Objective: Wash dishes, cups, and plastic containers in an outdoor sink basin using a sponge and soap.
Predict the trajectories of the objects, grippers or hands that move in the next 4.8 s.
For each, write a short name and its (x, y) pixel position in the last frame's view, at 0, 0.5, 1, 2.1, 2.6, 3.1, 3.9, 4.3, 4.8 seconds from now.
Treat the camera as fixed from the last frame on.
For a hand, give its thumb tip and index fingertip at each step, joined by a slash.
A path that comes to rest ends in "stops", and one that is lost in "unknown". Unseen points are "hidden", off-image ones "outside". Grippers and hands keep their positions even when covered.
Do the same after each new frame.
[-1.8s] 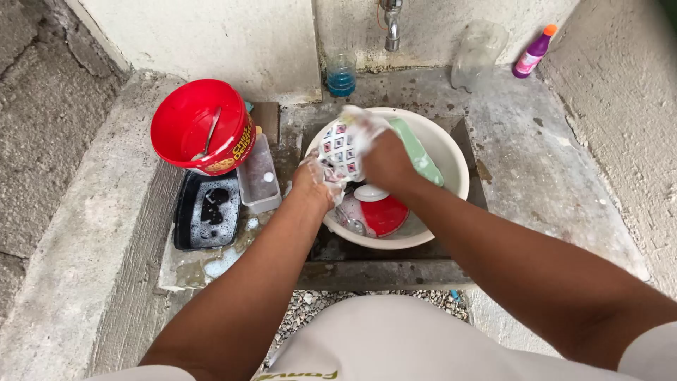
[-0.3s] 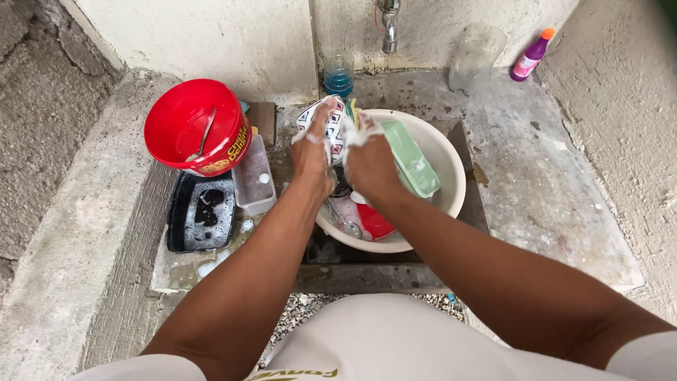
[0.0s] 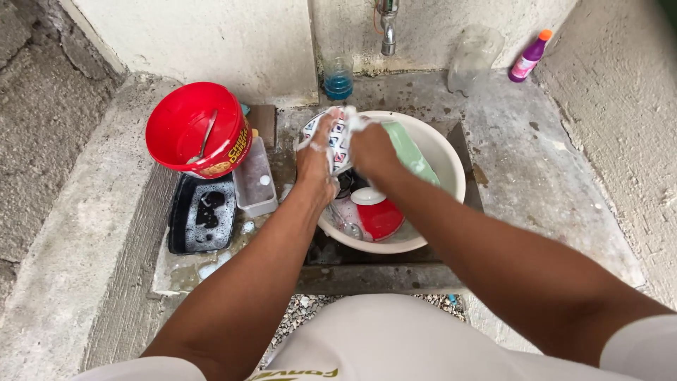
white patterned mug: (333, 138) (322, 140) (325, 137) (343, 150) (334, 122) (340, 132) (335, 140) (332, 152) (334, 166)
yellow and green sponge: (354, 122) (318, 138) (372, 126) (375, 141) (369, 126) (361, 109) (353, 159) (365, 155) (379, 194)
left hand: (338, 116)/(341, 130) (303, 114)/(329, 122) (309, 115)/(328, 118) (333, 125)/(344, 126) (325, 100)/(325, 106) (326, 110)/(295, 131) (319, 116)/(346, 122) (314, 130)/(338, 134) (322, 148)/(330, 168)
right hand: (355, 146)/(357, 147) (345, 139)/(340, 130) (376, 128)/(381, 123) (376, 142)/(370, 140) (377, 151)/(372, 116) (364, 141)/(352, 109) (347, 168)/(345, 153) (365, 166)/(363, 144) (384, 183)/(378, 177)

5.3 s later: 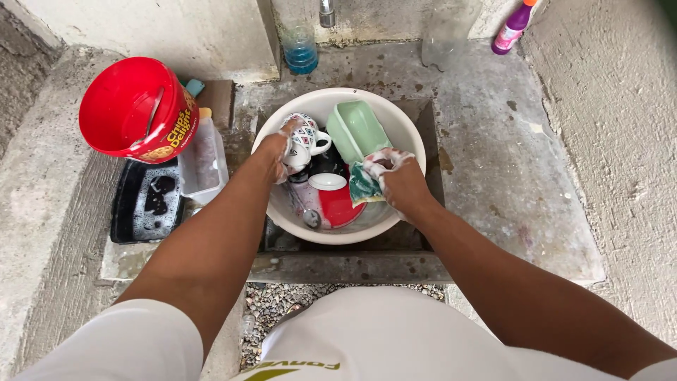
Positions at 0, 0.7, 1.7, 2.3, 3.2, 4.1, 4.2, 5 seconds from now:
yellow and green sponge: (366, 182) (358, 178) (313, 114) (340, 73) (368, 90) (369, 105) (357, 110) (355, 120)
metal spoon: (151, 117) (162, 132) hidden (288, 124) (350, 139) (339, 138) (337, 151) hidden
left hand: (303, 121)/(305, 135) (220, 81)/(220, 86) (230, 78)/(248, 80) (306, 139)/(323, 135) (342, 155)/(353, 164) (336, 151)/(353, 154) (339, 152)/(356, 154) (345, 162)/(358, 164)
right hand: (366, 166)/(365, 165) (358, 157)/(356, 156) (313, 99)/(313, 98) (337, 92)/(349, 83) (360, 86)/(354, 90) (366, 88)/(374, 77) (350, 97)/(357, 86) (349, 127)/(345, 130)

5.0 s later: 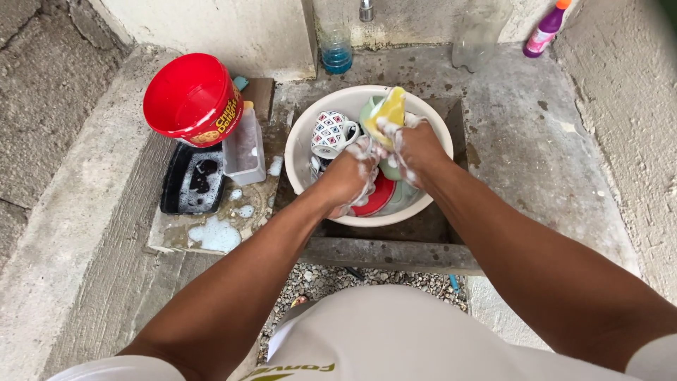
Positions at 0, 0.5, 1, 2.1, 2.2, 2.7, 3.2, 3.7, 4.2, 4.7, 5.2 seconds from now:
yellow and green sponge: (386, 114) (383, 104) (380, 113) (378, 119) (367, 125) (358, 130) (354, 130) (404, 103) (375, 115) (393, 100) (388, 119)
metal spoon: hidden hidden hidden (359, 153) (358, 154) (356, 146) (354, 138) (352, 129) (362, 142) (372, 131) (383, 119)
left hand: (375, 155)/(388, 158) (372, 150)/(382, 162) (371, 160)/(380, 168) (361, 171)/(367, 179) (361, 174)/(367, 182) (356, 176)/(363, 181) (353, 173)/(362, 181) (342, 163)/(358, 171) (357, 157)/(370, 169) (362, 154)/(370, 165) (340, 142)/(354, 157)
right hand: (380, 121)/(376, 125) (380, 107)/(377, 110) (378, 117)/(378, 117) (375, 141)/(390, 120) (374, 145)/(387, 128) (374, 150)/(382, 128) (375, 150)/(379, 127) (398, 116)/(406, 110) (363, 124)/(364, 121) (374, 99)/(367, 108) (367, 124)/(364, 130)

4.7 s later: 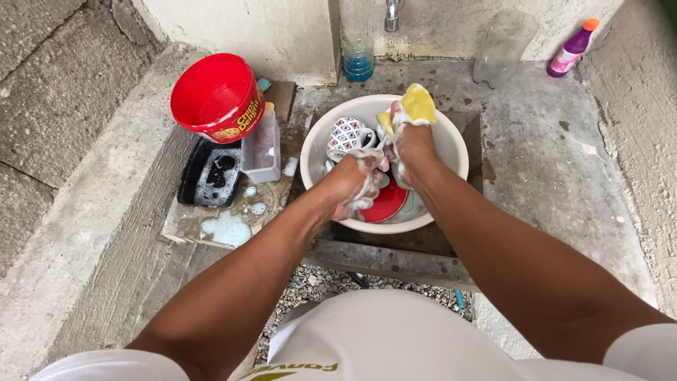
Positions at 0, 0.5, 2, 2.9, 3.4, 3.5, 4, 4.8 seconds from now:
yellow and green sponge: (410, 109) (404, 127) (392, 158) (381, 168) (411, 169) (408, 173) (406, 174) (233, 199)
metal spoon: (388, 138) (399, 127) (345, 131) (350, 158) (353, 188) (356, 196) (372, 205) hidden
left hand: (376, 160)/(383, 171) (356, 146)/(368, 163) (301, 92)/(327, 100) (325, 126)/(341, 123) (321, 146)/(327, 140) (332, 152)/(338, 148) (357, 163)/(361, 162) (202, 194)/(205, 192)
right hand: (392, 106)/(385, 115) (383, 130)/(379, 136) (378, 160)/(370, 167) (369, 174)/(363, 176) (399, 187)/(396, 187) (401, 184)/(399, 184) (400, 179)/(401, 170) (245, 204)/(244, 191)

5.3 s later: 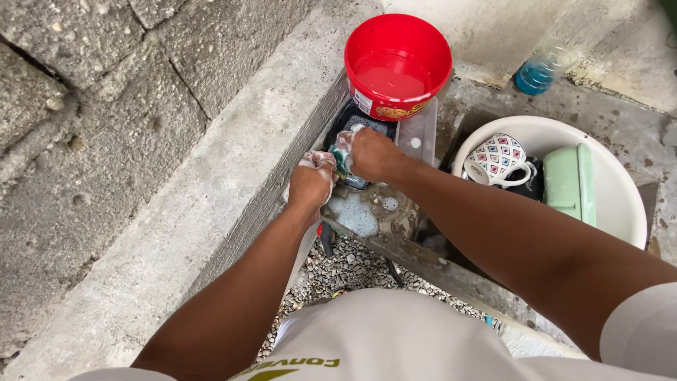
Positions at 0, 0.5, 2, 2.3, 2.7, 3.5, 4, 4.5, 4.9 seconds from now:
yellow and green sponge: (341, 158) (344, 156) (344, 144) (340, 138) (366, 139) (432, 126) (343, 115) stops
red plastic biscuit tub: (398, 66) (398, 66) (341, 41) (342, 55) (349, 56) (446, 38) (464, 27) (486, 54) (427, 24)
clear bottle of blue soap: (540, 71) (540, 71) (540, 71) (540, 71) (540, 71) (540, 71) (540, 71) (539, 50) (519, 57)
left hand: (331, 159)/(333, 160) (340, 154)/(341, 157) (304, 53)/(297, 49) (300, 70)/(295, 84) (290, 68)/(303, 71) (377, 59)/(390, 64) (396, 41)/(398, 50) (422, 55)/(423, 66) (366, 35)/(363, 43)
right hand: (356, 166)/(352, 156) (358, 166)/(354, 154) (360, 162)/(351, 149) (356, 149)/(349, 140) (376, 131)/(375, 132) (455, 124)/(452, 110) (514, 67)/(521, 55) (525, 66)/(534, 67) (521, 59)/(525, 56)

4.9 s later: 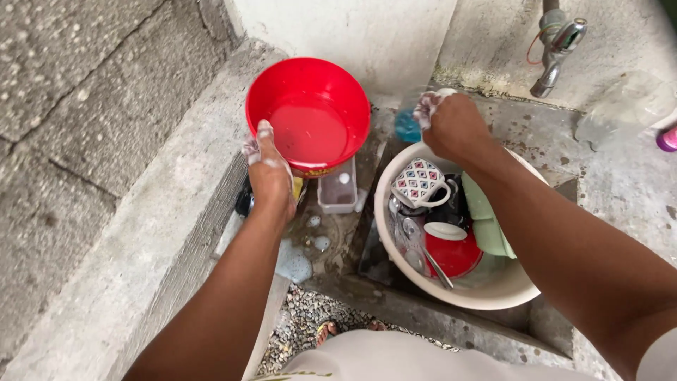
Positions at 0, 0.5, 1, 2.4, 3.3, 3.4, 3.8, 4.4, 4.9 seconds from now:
yellow and green sponge: (296, 188) (296, 188) (296, 188) hidden hidden hidden hidden hidden (369, 136)
red plastic biscuit tub: (308, 115) (196, 145) (180, 145) (251, 148) (211, 170) (219, 168) (218, 170) (213, 172) (332, 146)
clear bottle of blue soap: (411, 119) (290, 202) (268, 208) (433, 92) stops
left hand: (262, 127)/(268, 127) (153, 168)/(148, 171) (135, 176)/(133, 179) (208, 171)/(220, 172) (150, 197)/(174, 195) (153, 197)/(184, 196) (163, 197)/(186, 192) (149, 196)/(178, 198) (283, 143)/(283, 131)
right hand: (418, 116)/(423, 111) (286, 184)/(296, 190) (261, 192)/(280, 194) (368, 118)/(369, 112) (258, 199)/(245, 187) (252, 198)/(241, 188) (259, 194)/(247, 183) (277, 175)/(274, 168) (383, 141)/(372, 130)

